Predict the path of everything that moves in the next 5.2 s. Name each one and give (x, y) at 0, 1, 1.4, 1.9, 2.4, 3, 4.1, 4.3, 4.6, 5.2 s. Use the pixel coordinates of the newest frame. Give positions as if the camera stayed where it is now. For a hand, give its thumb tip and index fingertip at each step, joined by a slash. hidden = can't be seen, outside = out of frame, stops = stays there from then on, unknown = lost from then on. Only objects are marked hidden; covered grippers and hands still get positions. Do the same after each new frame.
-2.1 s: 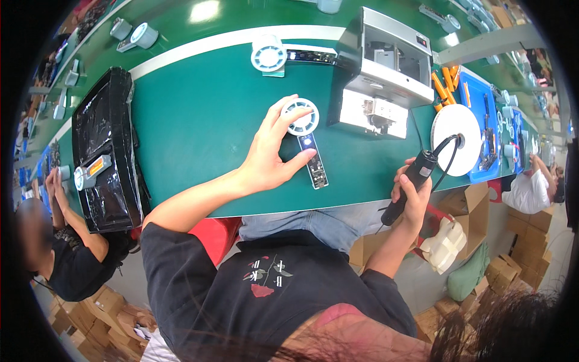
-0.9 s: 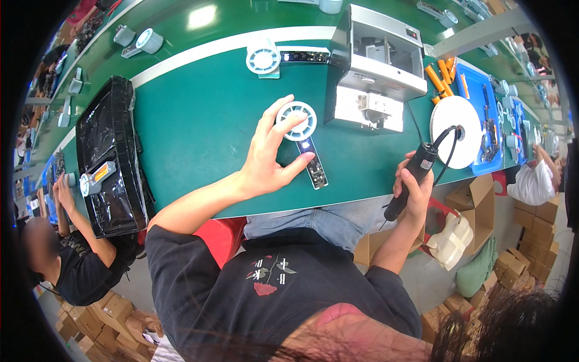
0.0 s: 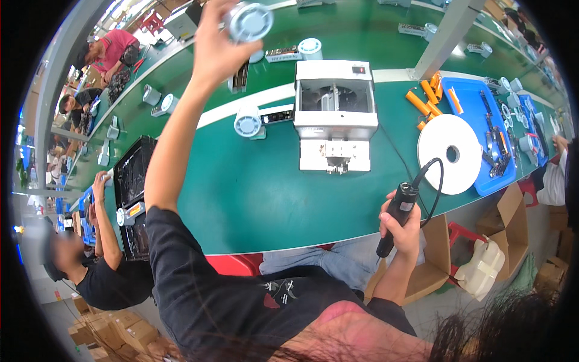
black electric screwdriver: (396, 217) (397, 215) (398, 214) (399, 213) (400, 216) (390, 117) (282, 147) (285, 153) (286, 164) (383, 119)
light blue handheld fan with exposed circuit board: (244, 41) (308, 32) (310, 34) (310, 34) hidden hidden hidden hidden hidden hidden
light blue handheld fan with exposed circuit board: (297, 52) (297, 52) (255, 124) (288, 179) (291, 185) (292, 183) (296, 184) (295, 184) (294, 184) (290, 184)
left hand: (257, 43)/(239, 3) (292, 58)/(304, 36) (261, 132)/(240, 86) (297, 189)/(275, 155) (296, 198)/(287, 150) (297, 193)/(291, 151) (301, 193)/(295, 152) (301, 195)/(294, 154) (301, 194)/(294, 155) (304, 210)/(292, 154)

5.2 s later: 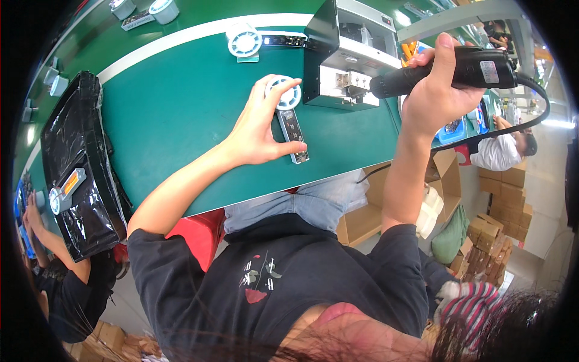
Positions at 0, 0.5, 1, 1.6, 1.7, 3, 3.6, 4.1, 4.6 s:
black electric screwdriver: (443, 72) (417, 152) (385, 156) (374, 176) (402, 143) (404, 147) (450, 86) (424, 144) (403, 151)
left hand: (300, 145)/(302, 80) (301, 133)/(294, 74) (302, 134)/(296, 73) (302, 136)/(295, 75) (300, 135)/(292, 74) (300, 129)/(291, 74) stops
right hand: (446, 38)/(460, 46) (418, 119)/(464, 106) (357, 131)/(426, 109) (345, 168)/(407, 134) (400, 116)/(444, 93) (390, 116)/(439, 107) (457, 44)/(471, 56) (424, 109)/(463, 104) (381, 118)/(435, 113)

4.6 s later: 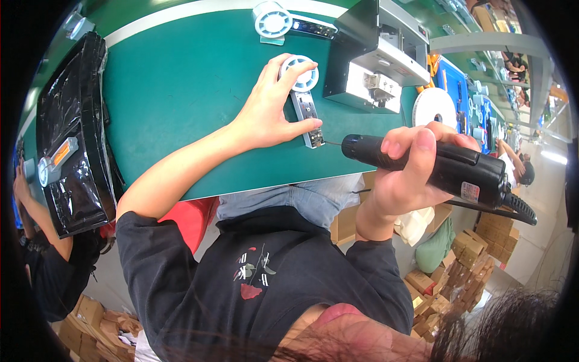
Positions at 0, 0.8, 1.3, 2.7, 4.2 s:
black electric screwdriver: (425, 165) (471, 145) (452, 114) (399, 88) (385, 157)
light blue handheld fan with exposed circuit board: (303, 96) (301, 97) (309, 105) (314, 107) (305, 31)
left hand: (312, 121)/(314, 65) (311, 120)/(314, 64) (317, 131)/(326, 74) (319, 132)/(326, 73) (288, 48)/(295, 42)
right hand: (411, 129)/(460, 133) (480, 107)/(509, 114) (451, 73)/(480, 75) (361, 52)/(425, 26) (371, 150)/(377, 136)

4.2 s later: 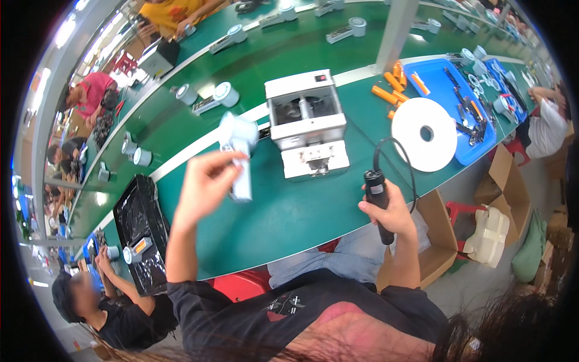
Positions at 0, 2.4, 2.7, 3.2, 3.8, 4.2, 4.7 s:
black electric screwdriver: (379, 205) (406, 185) (377, 123) (349, 151) (266, 174) (279, 172) (289, 174)
light blue handheld fan with exposed circuit board: (239, 152) (227, 83) (227, 83) (227, 83) hidden hidden hidden
light blue handheld fan with exposed circuit board: (217, 99) (289, 193) stops
left hand: (239, 166)/(244, 158) (299, 205)/(281, 162) (298, 206)/(284, 164) (297, 203)/(284, 166) stops
right hand: (360, 204)/(365, 188) (398, 174)/(398, 150) (367, 79)/(377, 66) (323, 113)/(345, 107) (239, 152)/(257, 135) (252, 155)/(267, 133) (261, 160)/(284, 120)

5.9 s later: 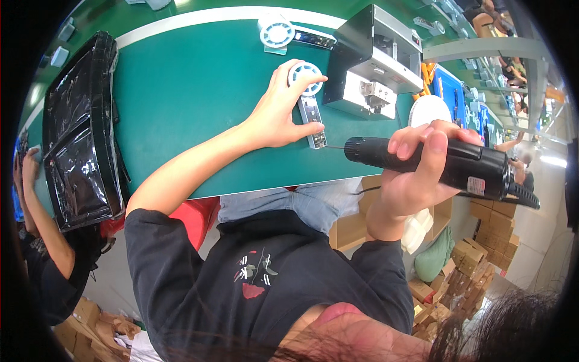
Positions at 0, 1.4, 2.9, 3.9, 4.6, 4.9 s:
black electric screwdriver: (427, 162) (405, 166) (489, 148) (461, 117) (416, 162) (407, 160)
right hand: (429, 129)/(466, 125) (392, 142)/(439, 130) (530, 144)/(524, 144) (476, 79)/(501, 88) (426, 141)/(474, 133) (399, 137)/(460, 128)

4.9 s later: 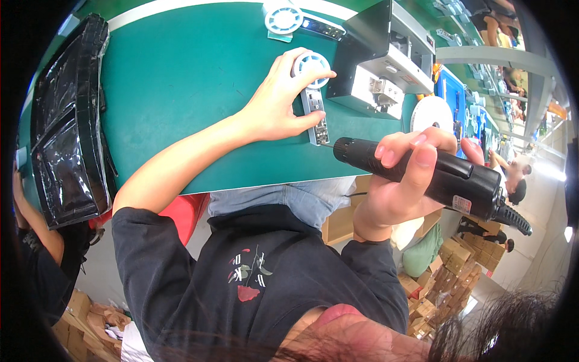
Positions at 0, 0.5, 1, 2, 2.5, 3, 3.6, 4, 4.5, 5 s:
black electric screwdriver: (421, 172) (413, 178) (399, 188) (480, 122) (438, 162) (427, 163) (424, 164) (504, 158) (491, 124) (473, 123)
right hand: (418, 149)/(476, 144) (395, 172)/(468, 155) (393, 210)/(459, 176) (498, 90)/(515, 101) (464, 141)/(494, 138) (444, 141)/(479, 133) (434, 141)/(478, 137) (542, 175)/(533, 170) (516, 95)/(529, 105) (486, 87)/(503, 96)

